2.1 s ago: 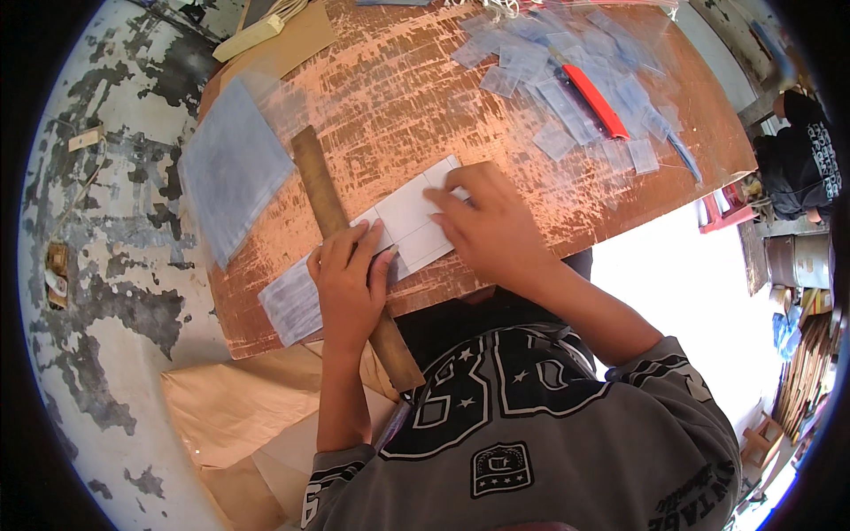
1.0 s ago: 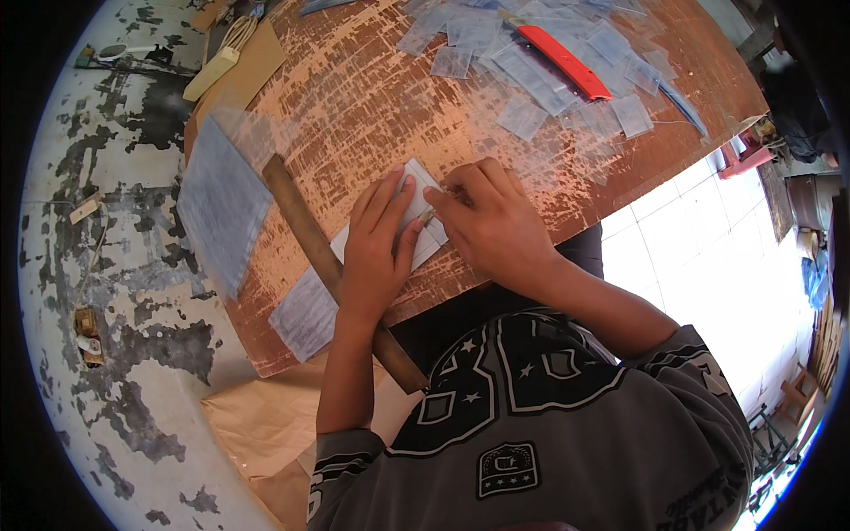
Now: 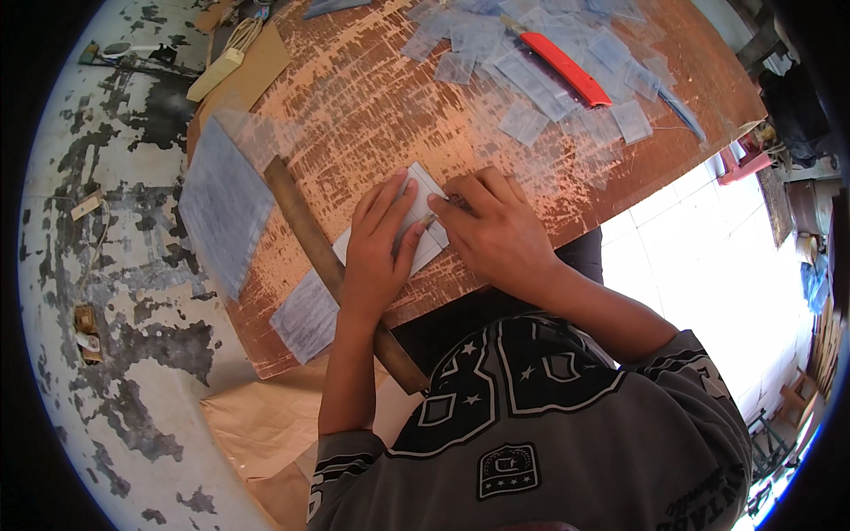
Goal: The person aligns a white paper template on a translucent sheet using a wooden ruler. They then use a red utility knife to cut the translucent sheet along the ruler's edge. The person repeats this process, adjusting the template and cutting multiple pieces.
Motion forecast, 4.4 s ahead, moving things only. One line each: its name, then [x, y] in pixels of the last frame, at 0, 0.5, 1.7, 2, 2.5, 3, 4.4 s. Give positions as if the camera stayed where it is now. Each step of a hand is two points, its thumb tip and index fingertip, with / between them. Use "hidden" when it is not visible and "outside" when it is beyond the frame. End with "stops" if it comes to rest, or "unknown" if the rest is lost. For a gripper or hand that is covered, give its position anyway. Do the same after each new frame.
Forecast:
white paper template: [397, 220] [395, 225] [415, 220] [414, 213] [415, 209] [418, 208] [403, 217]
left hand: [419, 224]/[412, 185] [422, 224]/[417, 183] [439, 212]/[427, 168] [441, 204]/[426, 159] [423, 190]/[410, 150] [416, 192]/[406, 145] [376, 203]/[380, 168]
right hand: [452, 231]/[438, 200] [456, 228]/[441, 200] [437, 193]/[417, 169] [439, 183]/[421, 162] [433, 183]/[424, 170] [430, 183]/[422, 176] [416, 203]/[423, 198]

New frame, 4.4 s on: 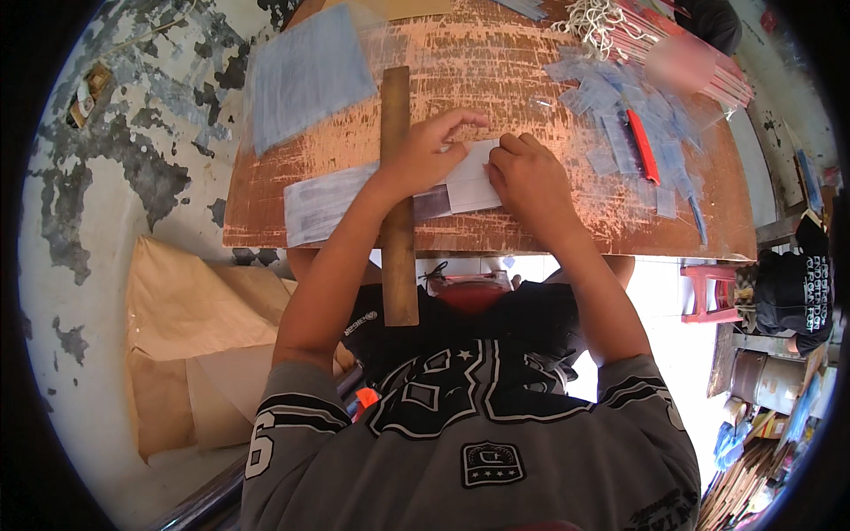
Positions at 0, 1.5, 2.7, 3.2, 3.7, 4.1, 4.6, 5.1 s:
left hand: [460, 150]/[482, 127] [427, 199]/[433, 182] [407, 196]/[414, 184] stops
right hand: [491, 169]/[498, 169] [454, 183]/[442, 166] [504, 195]/[511, 171] [507, 193]/[512, 173] [504, 192]/[512, 176] [528, 175]/[528, 146] [523, 166]/[519, 150] [521, 170]/[517, 161]

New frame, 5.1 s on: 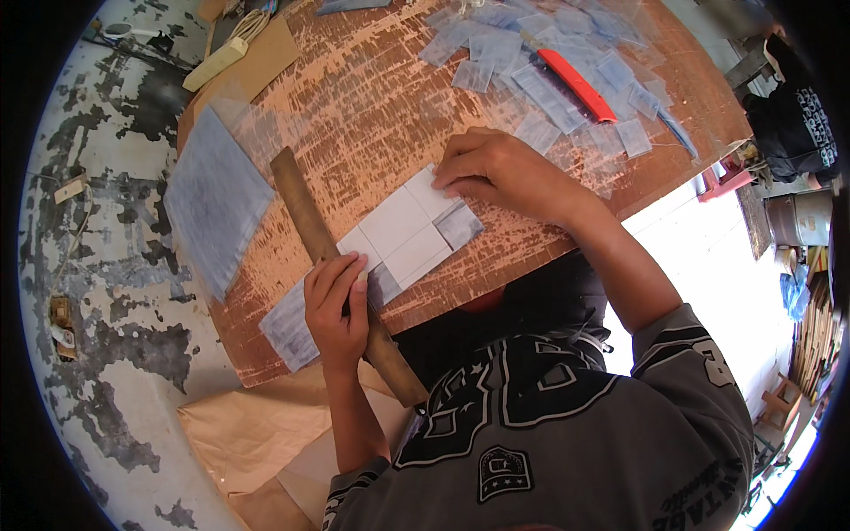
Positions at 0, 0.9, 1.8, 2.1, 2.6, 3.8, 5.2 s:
wooden ruler: [337, 281] [337, 281] [337, 281] [337, 281] [337, 281] [337, 281] [358, 272]
left hand: [360, 278]/[361, 261] [363, 279]/[363, 261] [370, 274]/[371, 257] [376, 276]/[374, 260] [378, 272]/[377, 255] [380, 275]/[375, 260] [405, 341]/[422, 327]
right hand: [454, 192]/[445, 185] [455, 192]/[440, 180] [452, 195]/[454, 184] [443, 199]/[448, 189] [399, 255]/[372, 242] [400, 256]/[368, 243] [399, 248]/[366, 239]

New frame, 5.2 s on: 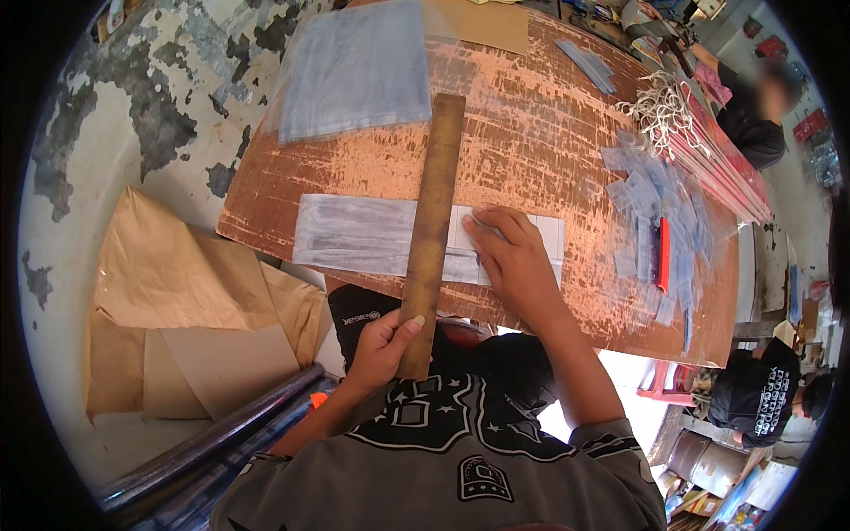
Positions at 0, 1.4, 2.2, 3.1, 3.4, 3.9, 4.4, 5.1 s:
left hand: [416, 319]/[430, 319] [376, 310]/[377, 336] [430, 236]/[440, 193] stops

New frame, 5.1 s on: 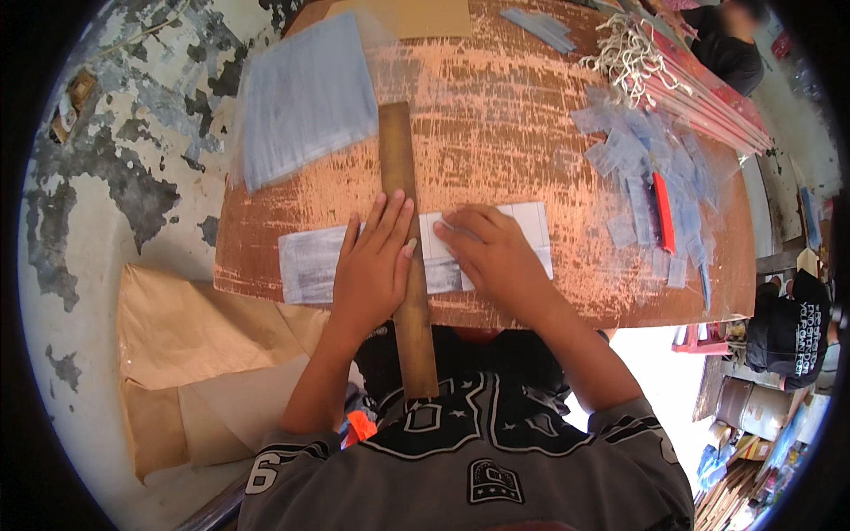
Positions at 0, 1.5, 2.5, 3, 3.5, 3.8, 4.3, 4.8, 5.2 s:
white paper template: [486, 243] [508, 226] [519, 221] [498, 230] [489, 240] stops
left hand: [407, 248]/[408, 203] [407, 243]/[407, 197] [408, 241]/[402, 195] [410, 242]/[409, 198] [415, 242]/[427, 204] [410, 242]/[422, 208] unknown
right hand: [459, 256]/[440, 228] [481, 247]/[477, 209] [500, 245]/[507, 194] [492, 262]/[470, 233] [474, 273]/[454, 242] [488, 255]/[481, 223] [556, 244]/[555, 235] [547, 246]/[552, 237] [546, 244]/[552, 239]

